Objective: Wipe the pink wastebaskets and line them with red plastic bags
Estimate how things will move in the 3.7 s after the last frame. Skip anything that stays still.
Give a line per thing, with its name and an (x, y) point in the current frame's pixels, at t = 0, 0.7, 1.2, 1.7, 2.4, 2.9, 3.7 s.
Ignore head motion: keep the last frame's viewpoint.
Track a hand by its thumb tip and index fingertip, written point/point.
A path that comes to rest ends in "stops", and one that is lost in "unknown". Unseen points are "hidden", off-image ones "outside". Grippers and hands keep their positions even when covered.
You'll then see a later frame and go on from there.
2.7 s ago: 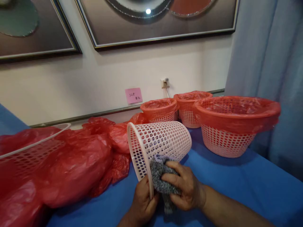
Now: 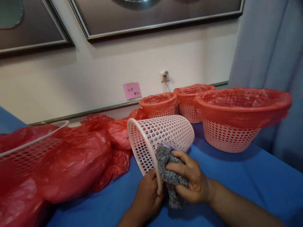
pink perforated wastebasket: (159, 144) (158, 146) (159, 143) (149, 146) (150, 145) (153, 136) (152, 136)
gray cleaning cloth: (169, 172) (195, 142) (168, 170) (188, 144) (191, 143) (188, 142) (190, 164)
left hand: (166, 186)/(172, 179) (159, 186)/(167, 178) (163, 186)/(167, 173) (131, 169)/(129, 170) (147, 135)/(147, 124) (167, 125)/(169, 122) (166, 125)/(168, 123)
right hand: (179, 185)/(165, 170) (197, 133)/(195, 125) (178, 185)/(162, 169) (190, 142)/(185, 131) (191, 135)/(187, 129) (190, 138)/(190, 129) (186, 149)/(185, 146)

